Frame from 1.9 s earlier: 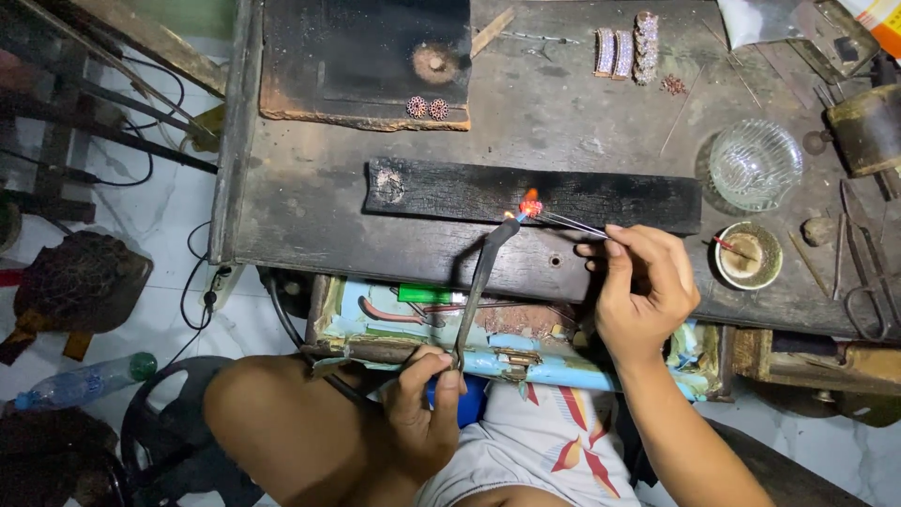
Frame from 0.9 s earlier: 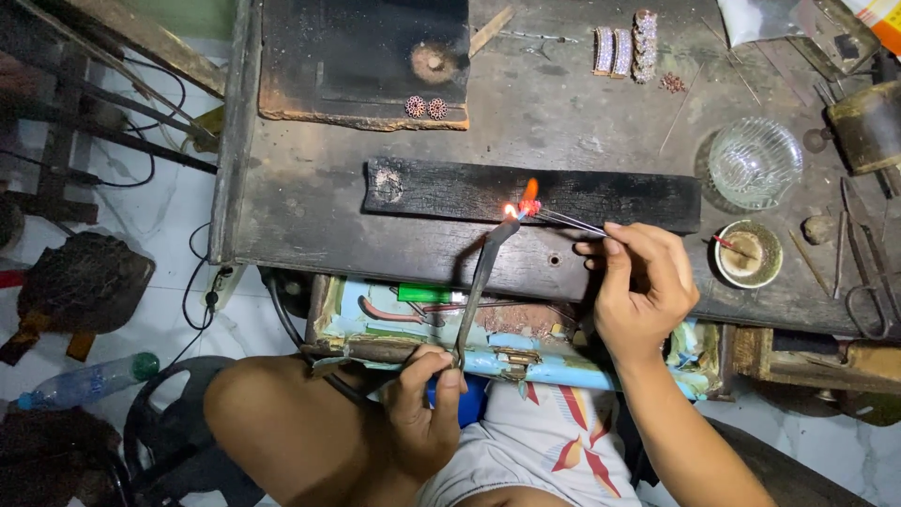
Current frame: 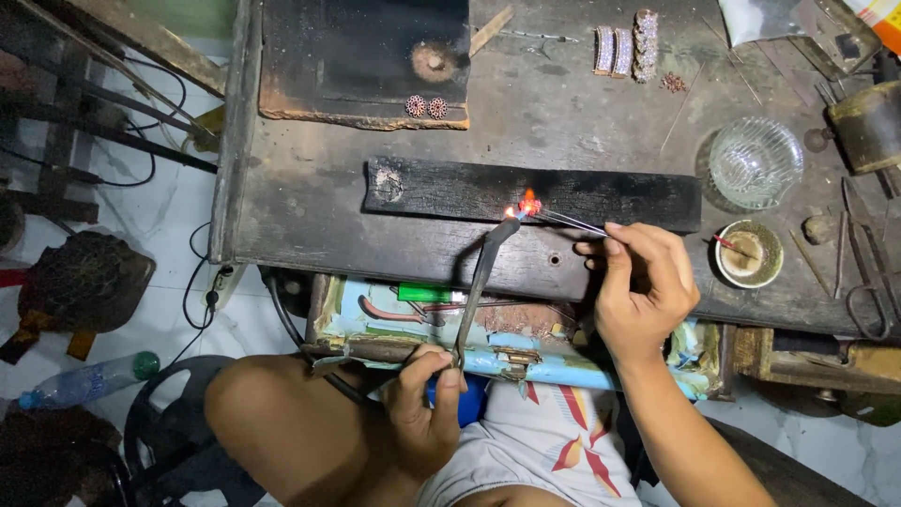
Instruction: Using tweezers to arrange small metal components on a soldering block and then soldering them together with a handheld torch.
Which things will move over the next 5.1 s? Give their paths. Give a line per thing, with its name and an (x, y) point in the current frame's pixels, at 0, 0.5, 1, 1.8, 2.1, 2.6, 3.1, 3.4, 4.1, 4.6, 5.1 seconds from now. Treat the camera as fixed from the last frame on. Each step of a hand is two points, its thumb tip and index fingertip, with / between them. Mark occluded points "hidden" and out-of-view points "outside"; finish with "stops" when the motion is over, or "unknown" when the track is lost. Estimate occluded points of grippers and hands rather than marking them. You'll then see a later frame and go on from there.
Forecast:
handheld gas torch: (470, 307) (467, 307) (471, 306) (470, 302) (469, 301) (98, 301) hidden hidden hidden hidden hidden
metal tweezers: (590, 228) (592, 229) (592, 230) (592, 231) (593, 231) (617, 235) (607, 237) (596, 256) (464, 201) (477, 174) (480, 187)
left hand: (450, 373)/(450, 357) (448, 372)/(449, 358) (450, 372)/(447, 358) (448, 373)/(445, 360) (443, 372)/(445, 357) (56, 292)/(44, 281) (136, 96)/(126, 76) (141, 202)/(135, 188) (439, 201)/(446, 202) (459, 169)/(465, 170) (456, 179)/(471, 185)
right hand: (620, 235)/(611, 230) (622, 235)/(614, 230) (623, 237)/(613, 232) (624, 240)/(616, 237) (626, 239)/(619, 234) (642, 248)/(651, 252) (622, 247)/(633, 255) (607, 278)/(617, 287) (561, 358)/(565, 362) (544, 338)/(549, 345) (542, 346)/(549, 352)

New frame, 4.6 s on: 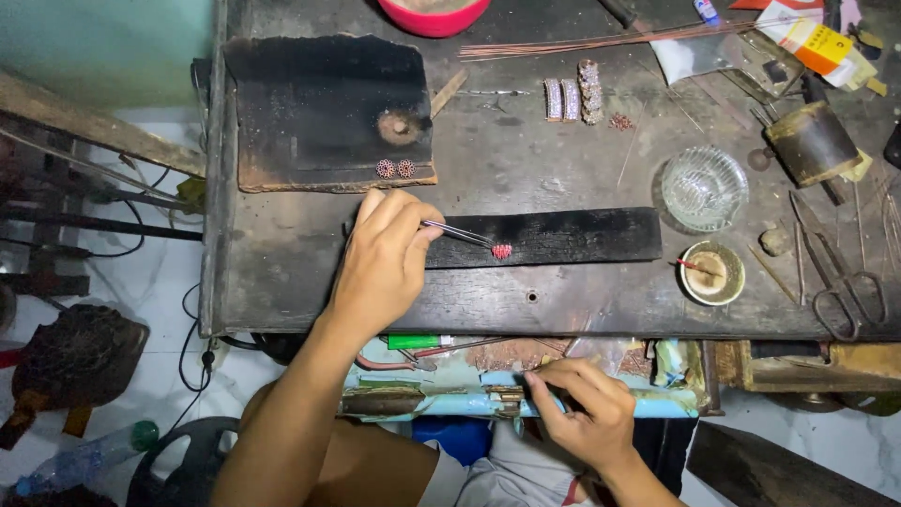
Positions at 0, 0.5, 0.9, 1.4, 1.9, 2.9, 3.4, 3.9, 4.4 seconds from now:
metal tweezers: (448, 228) (451, 241) (449, 259) (455, 251) (487, 235) (510, 252) (506, 251) (458, 225) (552, 337)
small beaded metal ornament: (501, 252) (503, 257) (502, 258) (498, 257) (500, 259) (503, 260) (499, 258) (513, 220) (529, 261)
left hand: (431, 225)/(436, 225) (428, 236)/(442, 240) (430, 261)/(441, 263) (401, 251)/(449, 242) (481, 218)/(482, 229) (519, 211)/(504, 237) (518, 210)/(508, 226) (429, 226)/(442, 227) (563, 363)/(551, 369)
right hand: (530, 374)/(536, 380) (529, 382)/(537, 386) (534, 390)/(540, 394) (530, 393)/(536, 395) (529, 393)/(538, 395) (532, 390)/(540, 394) (532, 391)/(538, 392) (532, 393)/(538, 395) (593, 407)/(577, 359)

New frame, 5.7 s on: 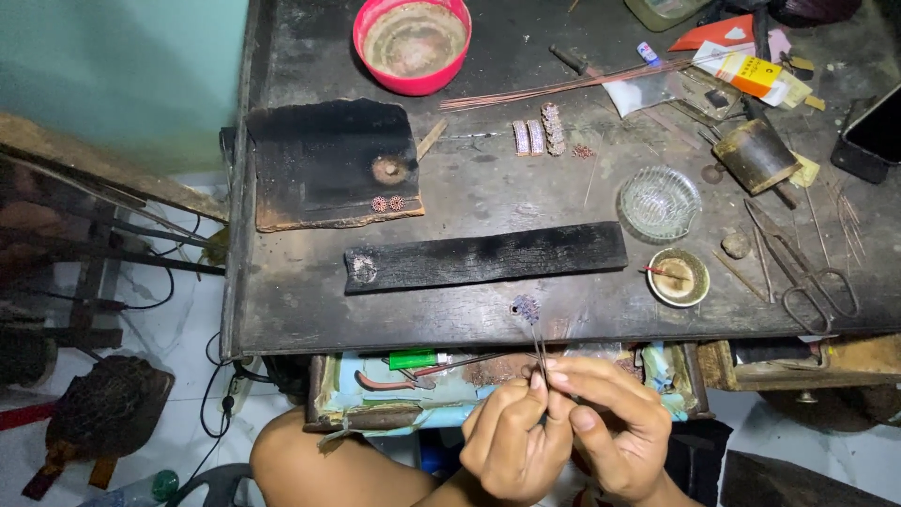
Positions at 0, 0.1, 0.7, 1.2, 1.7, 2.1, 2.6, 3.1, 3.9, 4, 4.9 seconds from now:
metal tweezers: (542, 361) (542, 361) (529, 390) (517, 392) (514, 391) (518, 399) (521, 392) (537, 371) (525, 383) (519, 387) (509, 384)
small beaded metal ornament: (527, 307) (527, 307) (537, 292) (547, 296) (564, 308) (541, 304) (518, 303) (521, 305) (537, 292) (543, 293) (547, 292)
left hand: (553, 378)/(546, 387) (555, 379)/(544, 387) (533, 399)/(513, 412) (511, 398)/(508, 402) (506, 397)/(506, 417) (516, 416)/(507, 425) (531, 412)/(521, 437) (542, 383)/(542, 405) (525, 395)/(516, 416) (516, 395)/(510, 410) (502, 383)/(516, 413)
right hand: (578, 412)/(555, 380) (578, 412)/(554, 380) (586, 483)/(549, 392) (559, 488)/(537, 395) (550, 496)/(533, 401) (566, 506)/(539, 410) (584, 498)/(542, 409) (583, 429)/(544, 380) (573, 491)/(538, 399) (559, 492)/(533, 402) (538, 487)/(526, 397)

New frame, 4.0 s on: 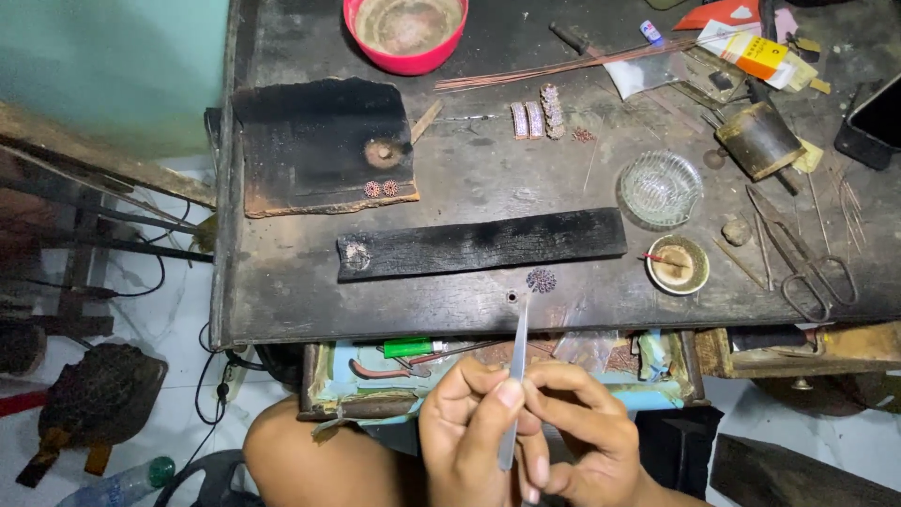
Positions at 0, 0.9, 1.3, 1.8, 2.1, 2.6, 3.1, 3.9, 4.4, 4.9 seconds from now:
metal tweezers: (515, 377) (505, 374) (502, 369) (426, 236) (430, 243) (418, 249) (428, 258) (437, 266) (446, 265) (435, 262)
small beaded metal ornament: (541, 282) (544, 281) (541, 280) (474, 248) (479, 253) (471, 255) (477, 250) (481, 262) (482, 260) (475, 256)
left hand: (511, 386)/(506, 401) (498, 373)/(511, 404) (495, 370)/(504, 398) (403, 235)/(415, 239) (413, 236)/(422, 240) (406, 253)/(414, 249) (410, 258)/(418, 254) (411, 265)/(428, 258) (419, 268)/(436, 261) (405, 265)/(426, 258)
right hand: (555, 484)/(529, 392) (534, 478)/(522, 388) (530, 473)/(518, 382) (508, 395)/(508, 387) (495, 413)/(498, 395) outside/(429, 487) (412, 481)/(442, 464) stops

